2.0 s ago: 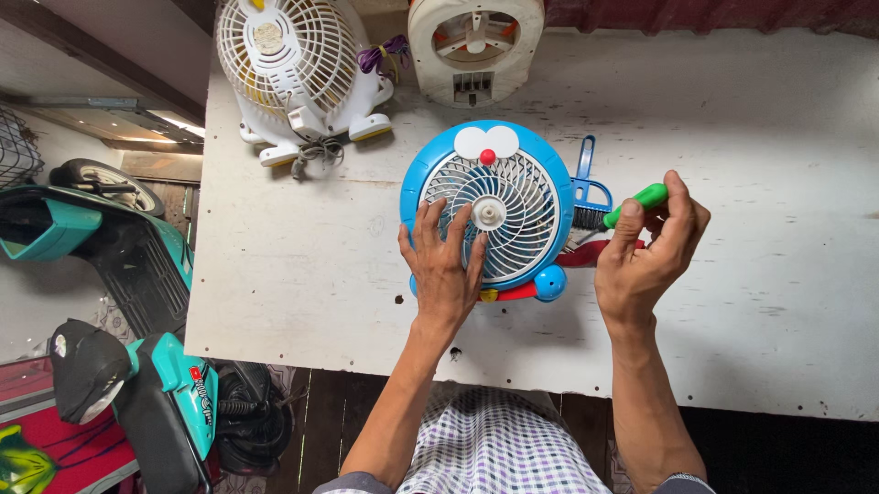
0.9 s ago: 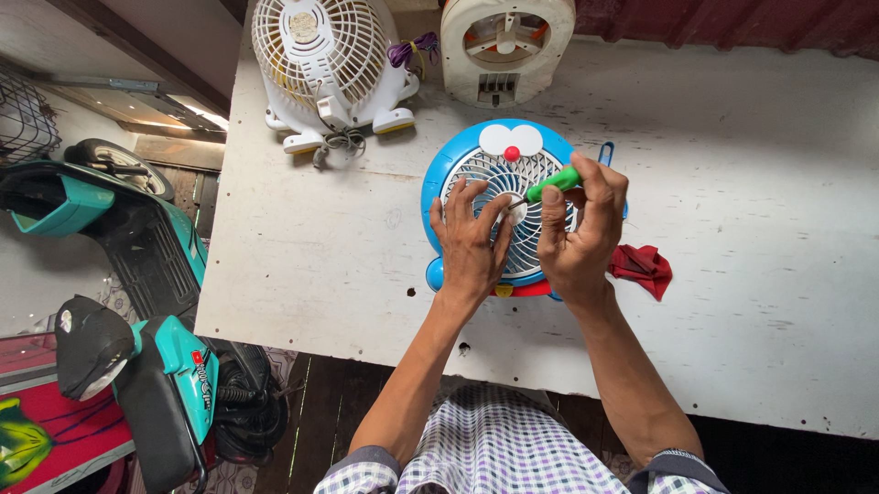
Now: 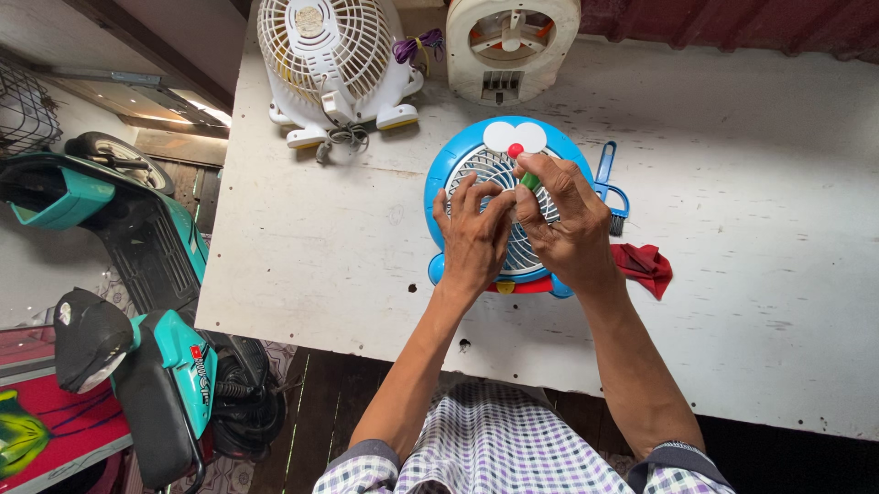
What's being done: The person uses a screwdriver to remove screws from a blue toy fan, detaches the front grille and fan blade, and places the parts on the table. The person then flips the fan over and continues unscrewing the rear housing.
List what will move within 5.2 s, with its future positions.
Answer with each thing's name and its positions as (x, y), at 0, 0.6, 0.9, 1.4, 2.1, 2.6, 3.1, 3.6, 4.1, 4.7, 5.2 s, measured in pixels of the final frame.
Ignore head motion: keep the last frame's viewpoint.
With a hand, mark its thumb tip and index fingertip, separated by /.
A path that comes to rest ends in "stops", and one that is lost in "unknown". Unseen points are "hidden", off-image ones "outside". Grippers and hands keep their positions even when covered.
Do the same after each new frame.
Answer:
right hand: (513, 191)/(522, 158) (511, 196)/(524, 159) (512, 196)/(516, 164) (509, 204)/(517, 165) (515, 202)/(523, 162) (527, 190)/(533, 150) (529, 195)/(537, 152) (529, 190)/(539, 149) (525, 192)/(538, 150) stops

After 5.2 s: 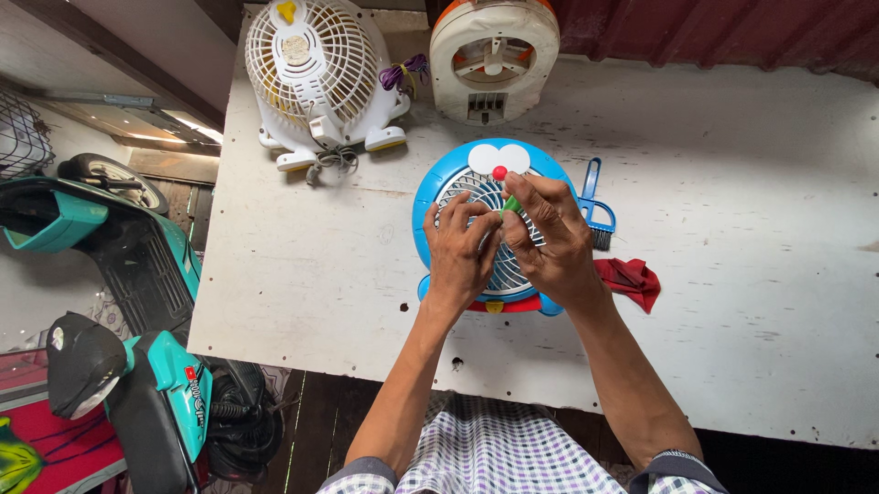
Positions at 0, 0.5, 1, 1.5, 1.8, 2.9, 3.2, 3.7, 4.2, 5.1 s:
green-handled screwdriver: (510, 204) (511, 206) (516, 201) (514, 203) (517, 205) (362, 241) (321, 252) (305, 253) (308, 249) (461, 221)
small white cap with screw: hidden hidden hidden hidden (501, 222) (381, 245) (354, 255) (342, 260) (348, 255) (358, 245)
left hand: (502, 231)/(501, 219) (501, 232)/(502, 220) (503, 232)/(501, 221) (503, 232)/(502, 219) (503, 229)/(500, 219) (376, 249)/(371, 237) (345, 260)/(342, 250) (336, 261)/(332, 253) (341, 260)/(338, 250) (423, 235)/(417, 217)
right hand: (503, 218)/(506, 182) (496, 225)/(507, 181) (505, 213)/(512, 174) (503, 217)/(514, 178) (514, 210)/(528, 168) (363, 252)/(360, 213) (327, 261)/(309, 233) (315, 262)/(295, 239) (314, 259)/(298, 238) (472, 228)/(491, 188)

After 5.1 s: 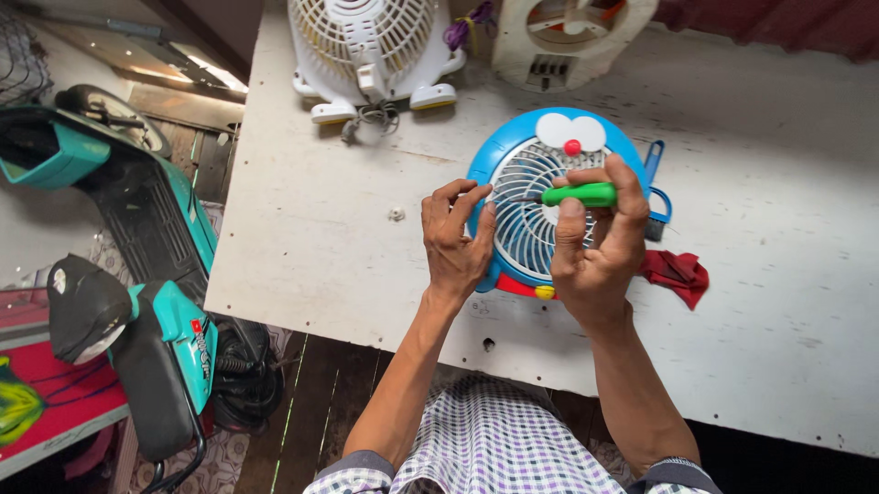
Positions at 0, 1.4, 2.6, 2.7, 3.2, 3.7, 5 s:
green-handled screwdriver: (560, 196) (594, 219) (625, 215) (626, 216) (614, 223) (604, 245) (617, 265)
left hand: (490, 209)/(487, 187) (566, 219)/(564, 195) (551, 215)/(525, 177) (548, 215)/(514, 177) (549, 218)/(541, 196) (556, 225)/(552, 213) (548, 224)/(548, 212)
right hand: (569, 205)/(608, 162) (583, 213)/(590, 182) (612, 205)/(628, 177) (613, 208)/(627, 184) (597, 206)/(608, 190) (577, 226)/(574, 211) (599, 216)/(575, 210)

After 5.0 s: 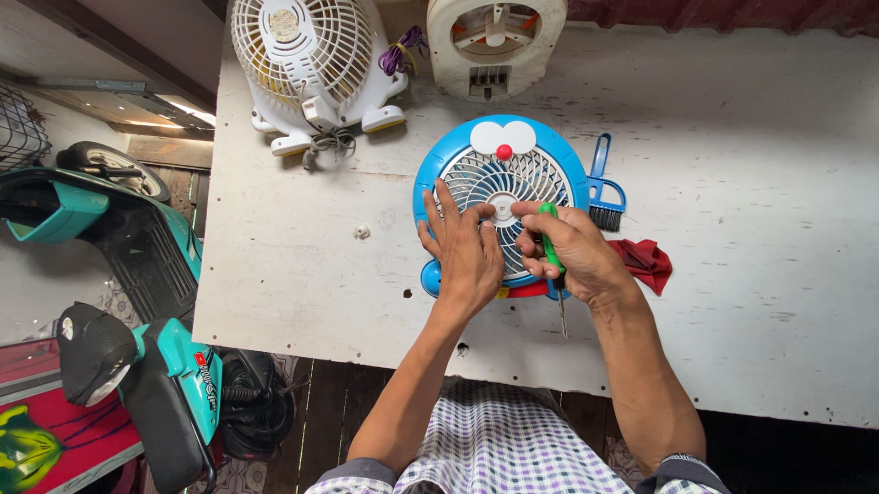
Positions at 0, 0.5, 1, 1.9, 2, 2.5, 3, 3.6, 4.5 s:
green-handled screwdriver: (555, 261) (550, 257) (545, 255) (540, 253) (539, 253) (515, 255) (409, 279) (350, 292) (350, 287)
small white plastic retaining ring: (501, 209) (501, 209) (502, 207) (501, 210) (500, 209) (470, 216) (362, 252) (319, 263) (323, 257)
left hand: (489, 227)/(490, 216) (488, 228)/(490, 215) (502, 224)/(489, 212) (501, 225)/(498, 213) (496, 225)/(495, 211) (464, 221)/(460, 211) (349, 253)/(349, 244) (311, 264)/(310, 257) (320, 259)/(318, 252)
right hand: (530, 216)/(513, 212) (525, 212)/(509, 211) (521, 212)/(512, 207) (507, 208)/(504, 218) (508, 210)/(506, 218) (478, 218)/(475, 219) (368, 256)/(370, 246) (316, 270)/(325, 253) (319, 266)/(326, 253)

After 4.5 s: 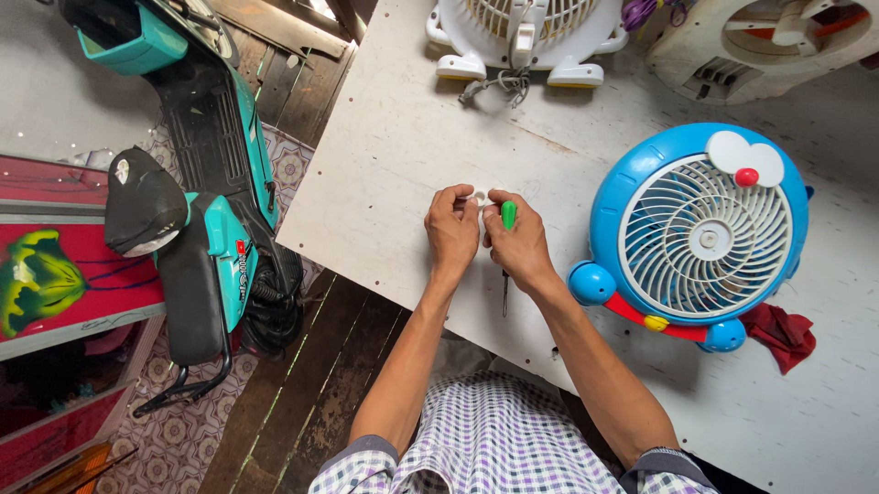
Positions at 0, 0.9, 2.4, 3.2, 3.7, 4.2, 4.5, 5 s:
green-handled screwdriver: (507, 244) (781, 308) (825, 289) (836, 290) (837, 314) (791, 301) (711, 284) (543, 257)
round white spiral fan grille: (709, 239) (709, 239) (706, 222) (719, 220) (711, 240) (663, 237) (587, 227) (447, 215)
small white plastic retaining ring: (479, 198) (499, 189) (499, 189) (499, 189) (499, 189) (499, 189) hidden hidden
left hand: (472, 198)/(470, 189) (706, 219)/(702, 197) (733, 225)/(730, 189) (701, 208)/(684, 177) (679, 223)/(678, 196) (617, 221)/(614, 199) (526, 219)/(522, 197) (381, 220)/(372, 203)
right hand: (486, 209)/(487, 195) (775, 256)/(768, 243) (826, 246)/(818, 252) (829, 253)/(815, 259) (830, 276)/(819, 278) (779, 262)/(775, 263) (697, 238)/(696, 239) (512, 222)/(535, 205)

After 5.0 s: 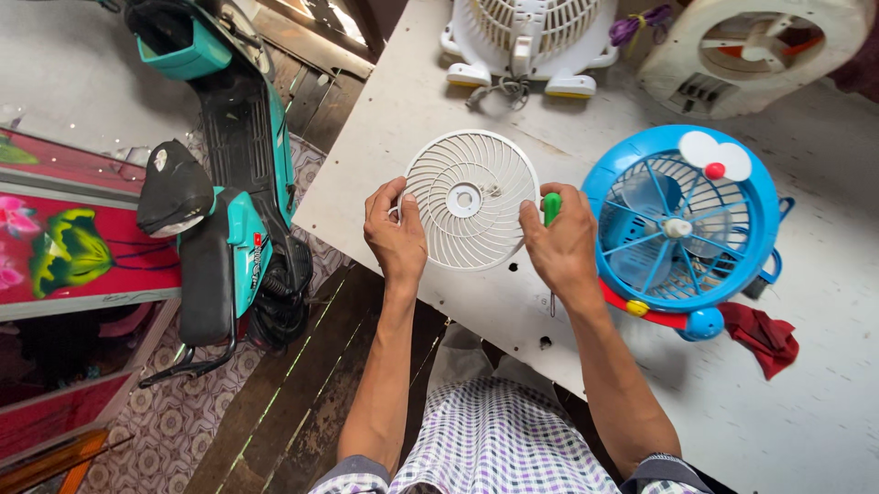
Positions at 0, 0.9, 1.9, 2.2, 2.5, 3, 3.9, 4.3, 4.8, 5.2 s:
green-handled screwdriver: (552, 237) (495, 203) (598, 249) (712, 277) (808, 284) (834, 246) (818, 238) (819, 237) (820, 232) (810, 228)
round white spiral fan grille: (467, 200) (439, 181) (465, 172) stops
left hand: (408, 197)/(402, 183) (396, 189)/(392, 174) (535, 191)/(537, 174) (646, 213)/(652, 190) (716, 233)/(732, 203) (718, 236)/(736, 207) (714, 236)/(733, 211) stops
right hand: (526, 203)/(546, 191) (475, 170)/(494, 158) (582, 209)/(590, 196) (705, 230)/(700, 226) (855, 248)/(823, 249) (870, 238)/(844, 237) (850, 230)/(827, 229) (800, 221)/(823, 219) (790, 223)/(821, 207) (778, 224)/(799, 209)

